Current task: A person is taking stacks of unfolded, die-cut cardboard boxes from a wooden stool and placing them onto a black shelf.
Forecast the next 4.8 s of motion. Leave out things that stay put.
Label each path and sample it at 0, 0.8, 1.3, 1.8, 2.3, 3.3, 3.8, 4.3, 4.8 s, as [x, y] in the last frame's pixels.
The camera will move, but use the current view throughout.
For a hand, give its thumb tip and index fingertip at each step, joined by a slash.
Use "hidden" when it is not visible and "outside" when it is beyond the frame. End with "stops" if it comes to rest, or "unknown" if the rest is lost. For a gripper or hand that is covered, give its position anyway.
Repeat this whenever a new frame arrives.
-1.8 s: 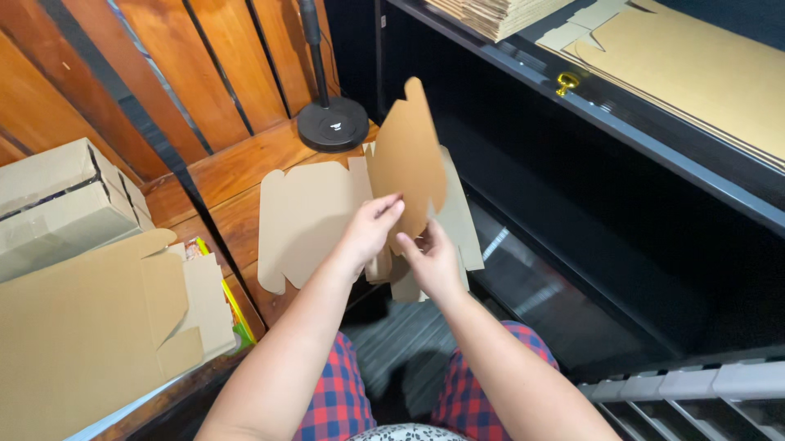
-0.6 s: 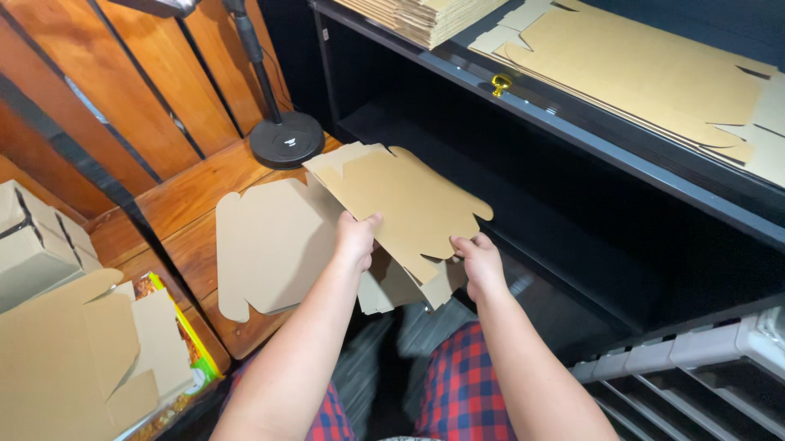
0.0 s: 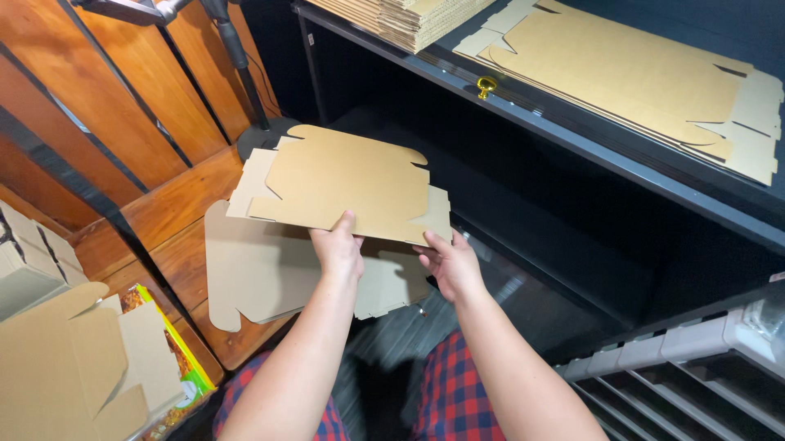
die-cut cardboard box blank: [346, 184] [291, 197] [308, 134] [619, 19] [661, 16] [635, 62] [638, 62] [640, 62] [635, 70]
left hand: [352, 209]/[323, 204] [208, 242]/[162, 242] [183, 219]/[166, 220] [472, 99]/[460, 63] [516, 38]/[520, 4] [508, 59]/[513, 41] [507, 57]/[515, 48] [505, 61]/[506, 28] [336, 216]/[323, 199]
right hand: [425, 230]/[436, 224] [394, 237]/[413, 199] [477, 195]/[478, 170] outside [766, 128]/outside [735, 146]/[754, 130] [729, 152]/[752, 135] [735, 152]/[768, 128] outside

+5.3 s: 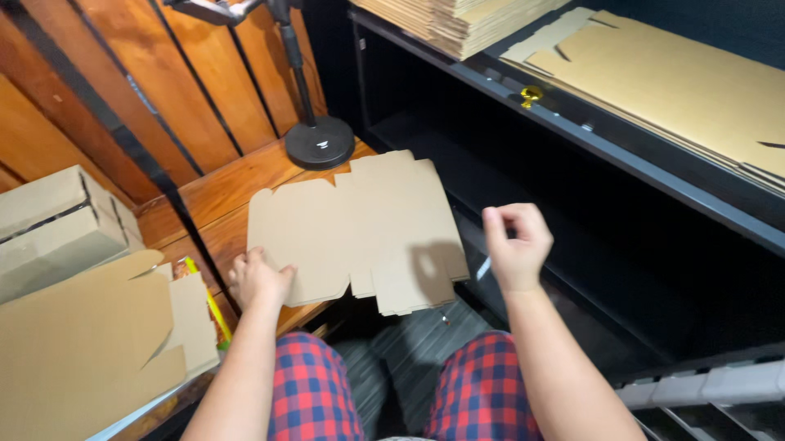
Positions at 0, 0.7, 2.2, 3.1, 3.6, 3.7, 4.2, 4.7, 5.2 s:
die-cut cardboard box blank: [356, 235] [356, 235] [357, 223] [412, 224] [419, 226] [420, 226] [427, 269] [404, 257] [399, 239]
left hand: [292, 268]/[262, 252] [291, 269]/[266, 254] [301, 222]/[317, 207] [384, 270]/[367, 259] [384, 266]/[380, 258] [380, 269]/[372, 251] [342, 289]/[356, 251] [272, 231]/[306, 231] [328, 263]/[307, 253]
right hand: [493, 208]/[495, 216] [353, 254]/[371, 224] [399, 204]/[391, 210] [466, 241]/[473, 233] [471, 245]/[478, 239] [471, 249]/[478, 242] [485, 241]/[491, 226] [481, 262]/[489, 237] [456, 260]/[472, 239]

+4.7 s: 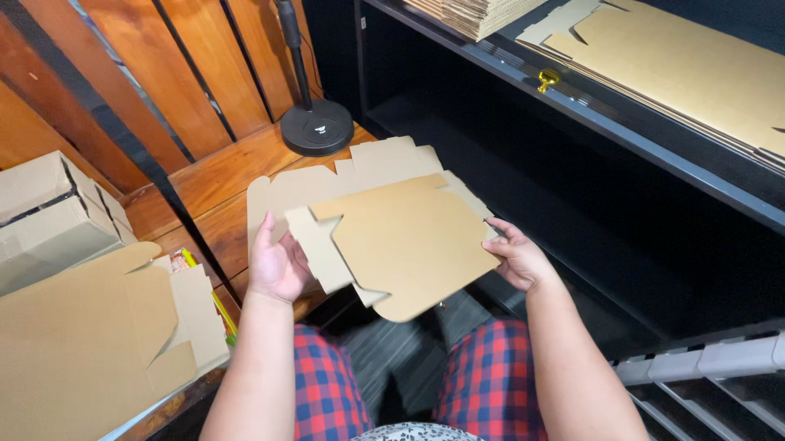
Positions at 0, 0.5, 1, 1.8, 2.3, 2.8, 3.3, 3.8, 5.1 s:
die-cut cardboard box blank: [402, 243] [395, 224] [392, 224] [356, 185] [516, 84] [775, 19] [764, 24] [718, 70] [720, 73]
left hand: [275, 217]/[310, 216] [332, 249]/[308, 240] [339, 255]/[325, 233] [256, 216]/[236, 194] [399, 168]/[375, 91] [622, 81]/outside [618, 56]/outside [607, 77]/[619, 38] [587, 70]/[603, 54]
right hand: [484, 245]/[490, 221] [458, 243]/[472, 223] [456, 248]/[461, 227] [452, 245]/[452, 202] [698, 211]/[705, 135] outside outside outside [779, 145]/outside

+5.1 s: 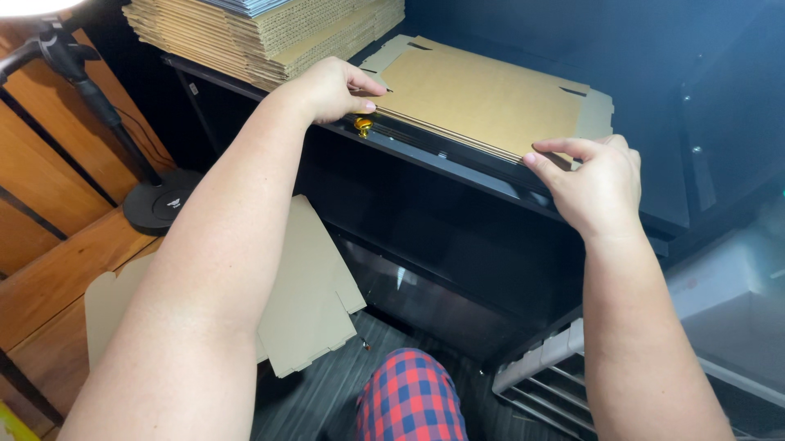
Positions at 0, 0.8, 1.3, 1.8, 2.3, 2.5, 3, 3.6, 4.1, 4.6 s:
die-cut cardboard box blank: [481, 98] [477, 97] [396, 93] stops
die-cut cardboard box blank: [294, 294] [294, 294] [294, 294] [294, 294] [294, 294] [294, 294] [294, 294] [186, 306] [160, 313] [177, 306]
left hand: [373, 110]/[386, 94] [373, 108]/[382, 96] [321, 154]/[322, 124] [147, 346]/[116, 338] [143, 375]/[91, 371] [141, 376]/[90, 373] [133, 372]/[71, 372] [73, 366]/[56, 355] [84, 325]/[82, 311] [126, 307]/[125, 290]
right hand: [527, 153]/[536, 146] [527, 156]/[536, 150] [572, 146]/[588, 127] [369, 226]/[368, 220] [265, 310]/[263, 288] [255, 316]/[256, 293] [253, 317]/[257, 292] [249, 320]/[256, 295] [188, 362]/[185, 325] [220, 322]/[211, 318]

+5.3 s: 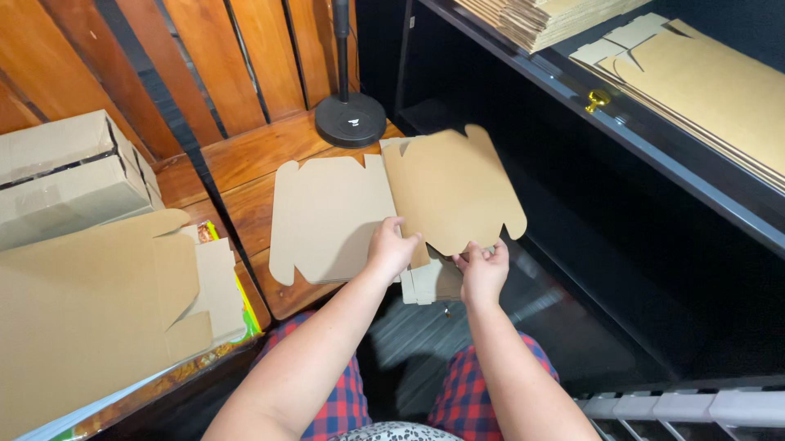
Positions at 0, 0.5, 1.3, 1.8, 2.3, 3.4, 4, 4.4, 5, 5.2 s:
die-cut cardboard box blank: [451, 194] [444, 206] [377, 155] [358, 179] [375, 184] outside outside outside outside outside
left hand: [420, 235]/[401, 221] [420, 229]/[408, 223] [397, 211]/[379, 204] [328, 215]/[308, 211] [292, 218]/[265, 206] [623, 22]/outside [637, 57]/[642, 19] [624, 59]/[637, 35] [618, 67]/[625, 47] [621, 69]/[626, 51]
right hand: [475, 242]/[487, 235] [480, 250]/[494, 241] [485, 225]/[474, 226] [434, 231]/[448, 220] [464, 229]/[473, 217] outside outside outside outside outside

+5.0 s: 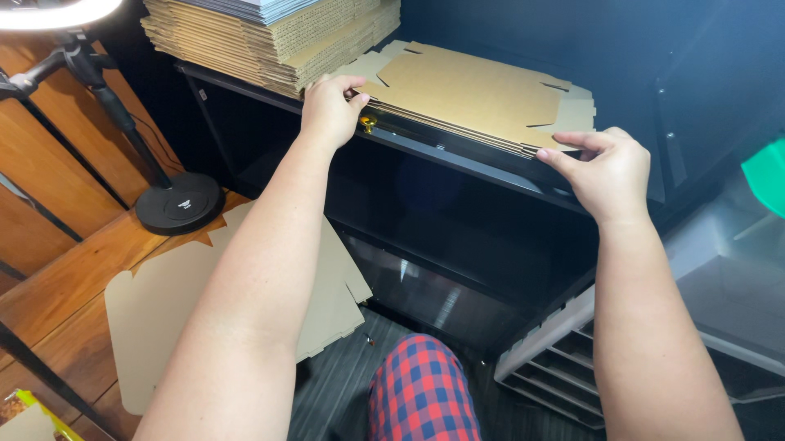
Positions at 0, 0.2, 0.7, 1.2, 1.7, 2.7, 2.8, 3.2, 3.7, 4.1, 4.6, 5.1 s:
die-cut cardboard box blank: [469, 93] [470, 93] [469, 93] [280, 135] stops
die-cut cardboard box blank: [316, 294] [316, 294] [316, 294] [316, 294] [316, 294] [316, 294] [316, 294] [142, 322] [132, 308] [223, 250] [263, 269] [267, 277]
left hand: [364, 95]/[365, 79] [366, 97]/[366, 82] [363, 99]/[365, 88] [325, 162]/[318, 140] [192, 331]/[172, 321] [164, 356]/[113, 351] [162, 355]/[110, 351] [142, 348]/[100, 348] [109, 295]/[101, 284] [279, 292]/[268, 273] [267, 342]/[258, 336] [270, 321]/[269, 327]
right hand: [540, 150]/[558, 134] [540, 153]/[560, 136] [540, 155]/[558, 142] [593, 130]/[598, 129] [396, 212]/[398, 221] [268, 314]/[267, 292] [268, 314]/[268, 292] [268, 314]/[267, 292] [266, 292]/[272, 281] [336, 211]/[305, 215] [357, 257]/[360, 244] [359, 272]/[364, 264]

